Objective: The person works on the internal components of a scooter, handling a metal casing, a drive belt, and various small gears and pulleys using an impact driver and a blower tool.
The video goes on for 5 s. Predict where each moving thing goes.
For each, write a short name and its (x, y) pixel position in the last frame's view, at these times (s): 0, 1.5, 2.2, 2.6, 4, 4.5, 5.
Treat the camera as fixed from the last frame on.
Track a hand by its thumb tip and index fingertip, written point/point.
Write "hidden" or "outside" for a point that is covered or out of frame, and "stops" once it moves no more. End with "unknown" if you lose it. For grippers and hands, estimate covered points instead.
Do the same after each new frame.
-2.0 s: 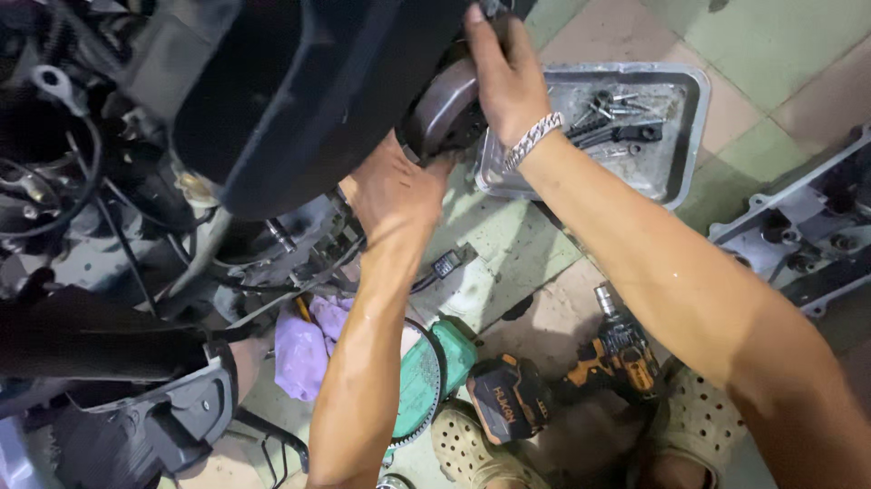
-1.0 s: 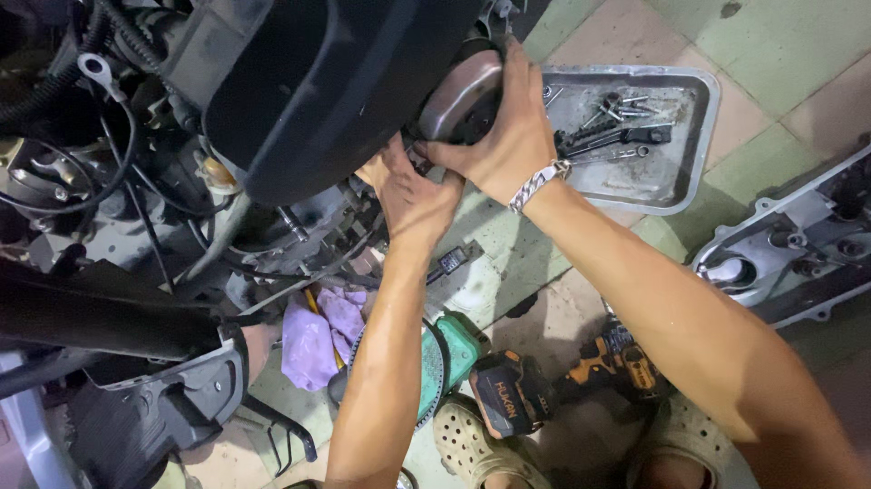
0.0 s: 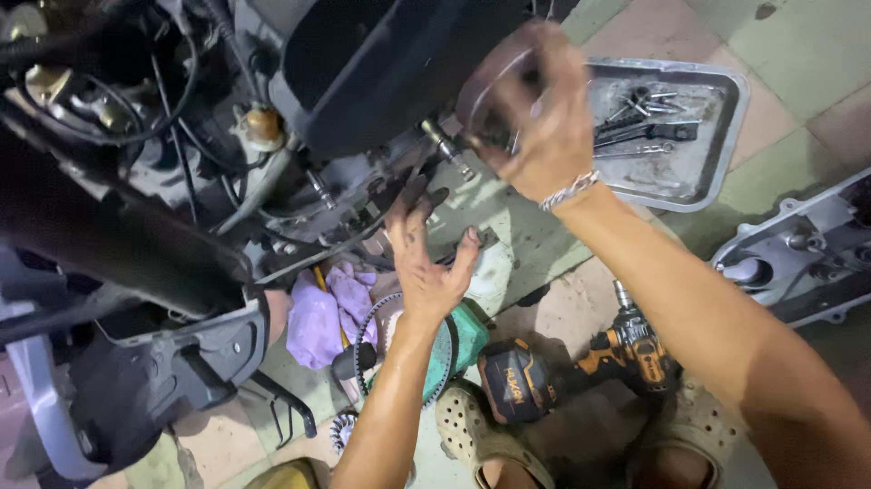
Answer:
round metal clutch bell: (504, 84) (489, 106) stops
black toothed drive belt: (403, 350) (388, 376) (481, 176) (462, 172) (405, 189) stops
left hand: (472, 235)/(429, 199) (353, 376)/(340, 365) (426, 172)/(415, 143) (412, 130)/(406, 114) (366, 163)/(348, 142) (458, 395)/(454, 381) (437, 399)/(437, 386)
right hand: (501, 116)/(502, 64) (443, 348)/(459, 315) (548, 96)/(569, 73) (524, 97)/(530, 68) (501, 141)/(491, 120) (487, 378)/(490, 348) (497, 400)/(485, 366)

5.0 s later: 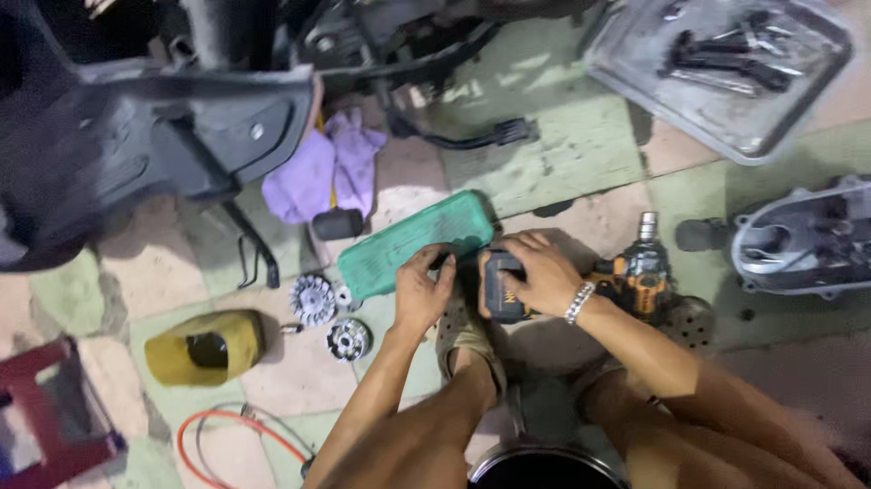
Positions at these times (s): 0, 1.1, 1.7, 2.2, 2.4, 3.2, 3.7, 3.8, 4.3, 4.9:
orange and black impact driver: (592, 283) (595, 269) (613, 246) (613, 246) (613, 246) (640, 231) (633, 252) (634, 252) (623, 288) (616, 282)
left hand: (451, 260)/(451, 249) (503, 327)/(490, 284) (422, 371)/(427, 357) (444, 284)/(444, 246) (511, 256)/(532, 228) (684, 219)/(664, 187) (637, 188)/(627, 163) (632, 180)/(630, 143) (612, 189)/(626, 143) (585, 270)/(576, 245)
right hand: (504, 278)/(501, 244) (592, 305)/(602, 265) (502, 398)/(498, 357) (560, 321)/(559, 303) (655, 257)/(663, 243) (596, 271)/(605, 247) (627, 232)/(616, 213) (631, 231)/(615, 209) (622, 279)/(605, 279) (617, 272)/(607, 259)

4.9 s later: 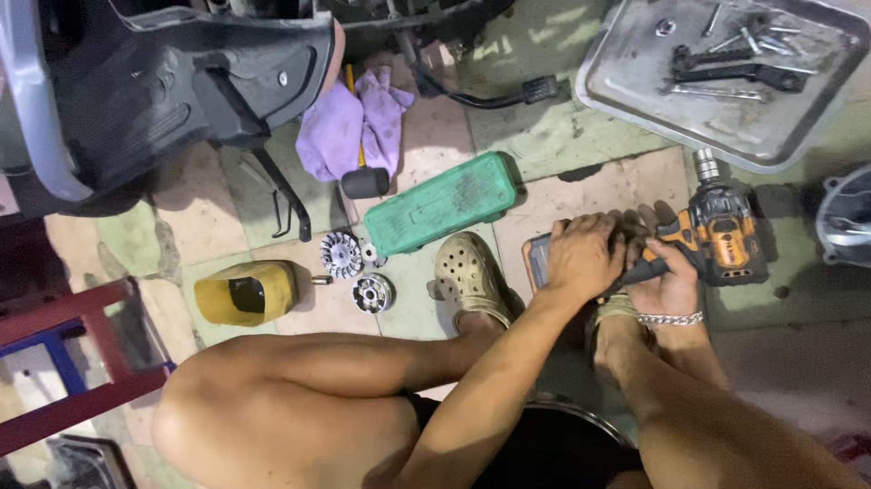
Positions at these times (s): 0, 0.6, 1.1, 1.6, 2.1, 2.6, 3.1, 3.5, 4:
orange and black impact driver: (660, 255) (668, 268) (657, 263) (657, 263) (661, 264) (659, 270) (661, 267) (657, 269) (670, 232)
left hand: (623, 241)/(614, 215) (619, 201)/(601, 181) (675, 20)/outside (689, 6)/outside outside outside outside outside outside
right hand: (661, 244)/(650, 230) (658, 253)/(650, 246) (662, 247)/(647, 240) (661, 250)/(647, 255) (654, 254)/(638, 260) (654, 260)/(640, 262) (655, 257)/(635, 260) (651, 260)/(631, 261) (645, 228)/(644, 216)

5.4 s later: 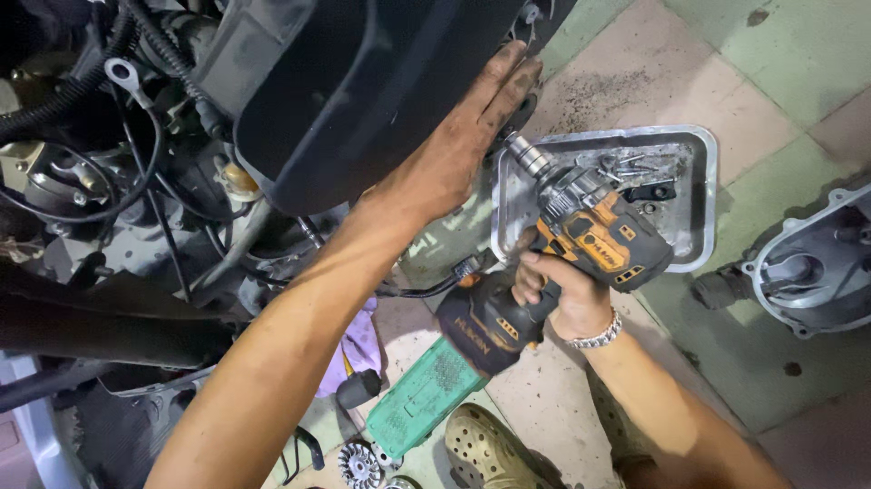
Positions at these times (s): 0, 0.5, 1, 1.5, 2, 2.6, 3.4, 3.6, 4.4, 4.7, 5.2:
round metal clutch bell: (514, 98) (516, 104) (502, 124) (509, 126) (486, 129) hidden hidden hidden hidden hidden hidden
orange and black impact driver: (561, 265) (560, 255) (556, 259) (564, 263) (606, 355) (600, 405) stops
variator pulley with roller weights: (399, 484) (399, 484) (399, 484) (399, 484) (399, 484) (399, 484) outside (437, 476) (447, 439) (447, 436) (439, 443)
grey notched ramp plate: (389, 455) (389, 455) (389, 455) (389, 455) (389, 455) (389, 455) (389, 455) (389, 455) (404, 460) (406, 470) outside
left hand: (460, 143)/(537, 69) (468, 141)/(544, 72) (467, 148)/(533, 86) (480, 150)/(548, 84) (437, 464)/(456, 438) outside outside outside outside/(359, 485) outside outside
right hand: (534, 255)/(527, 245) (525, 258)/(528, 247) (524, 262)/(528, 249) (538, 270)/(543, 245) (571, 332)/(583, 303) (600, 427)/(622, 417) outside (414, 481)/(417, 480) (431, 442)/(426, 447) (436, 434)/(433, 437) (435, 432)/(431, 437)

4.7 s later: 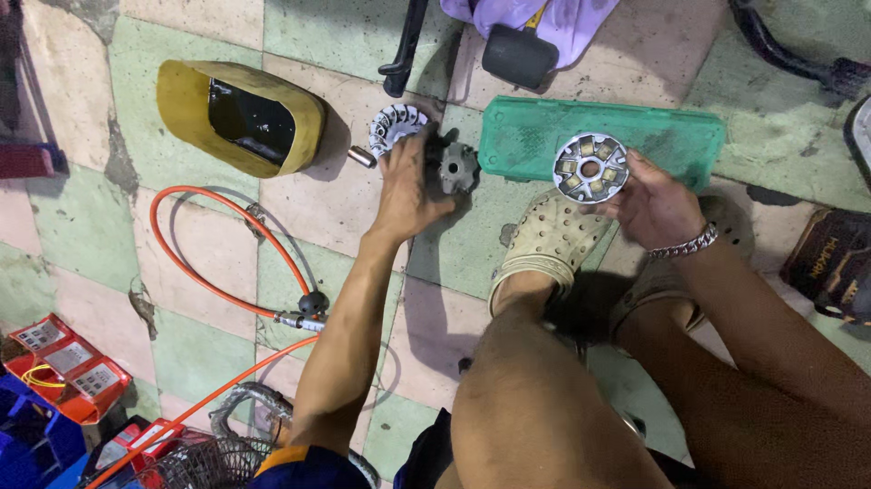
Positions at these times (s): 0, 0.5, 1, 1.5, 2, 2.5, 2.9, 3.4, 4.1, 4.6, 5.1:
variator pulley with roller weights: (591, 168) (595, 167) (626, 141) (616, 135) stops
grey notched ramp plate: (456, 168) (451, 178) (469, 182) (559, 202) (579, 209) (586, 215) (582, 215) (588, 202) (588, 179) (573, 176) (575, 178)
left hand: (451, 205)/(426, 128) (465, 205)/(433, 149) (478, 208)/(447, 159) (538, 221)/(510, 174) (485, 161)/(482, 143) (555, 202)/(556, 190) (559, 203)/(559, 192) (570, 195)/(568, 179) (585, 224)/(577, 141) (580, 214)/(567, 138) (584, 212)/(573, 136)
right hand: (632, 152)/(599, 155) (635, 148)/(599, 152) (662, 128)/(654, 127) (558, 202)/(554, 189) (573, 215)/(583, 194) (576, 232)/(572, 204) (573, 230)/(569, 207) (582, 209)/(578, 195) (652, 142)/(598, 157) (635, 169)/(604, 181) (618, 190)/(602, 190)

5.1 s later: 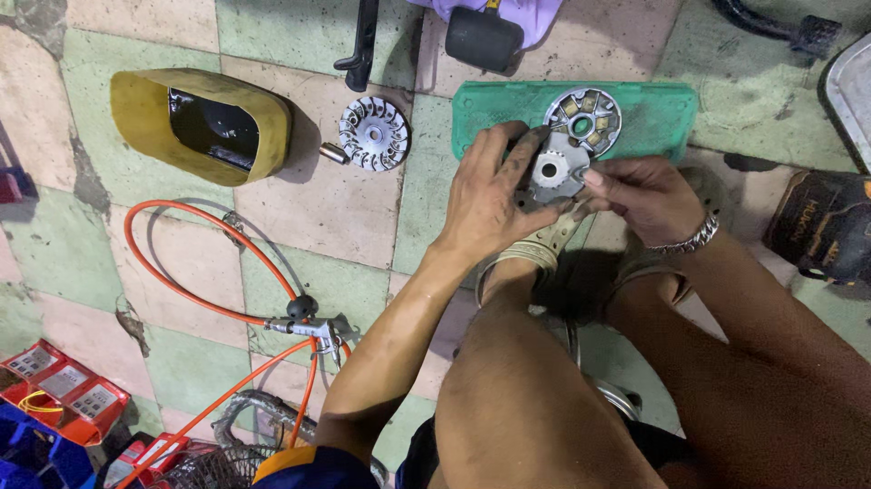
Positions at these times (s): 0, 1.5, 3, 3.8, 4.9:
variator pulley with roller weights: (582, 124) (565, 124) (571, 117) (565, 118) (563, 125)
grey notched ramp plate: (553, 168) (563, 126) stops
left hand: (560, 206)/(541, 129) (584, 158)/(539, 98) (575, 161)/(543, 92) (578, 153)/(543, 102) (533, 122)/(516, 113)
right hand: (596, 179)/(580, 179) (605, 152)/(603, 122) (608, 148)/(607, 121) (602, 152)/(600, 126) (588, 157)/(603, 114)

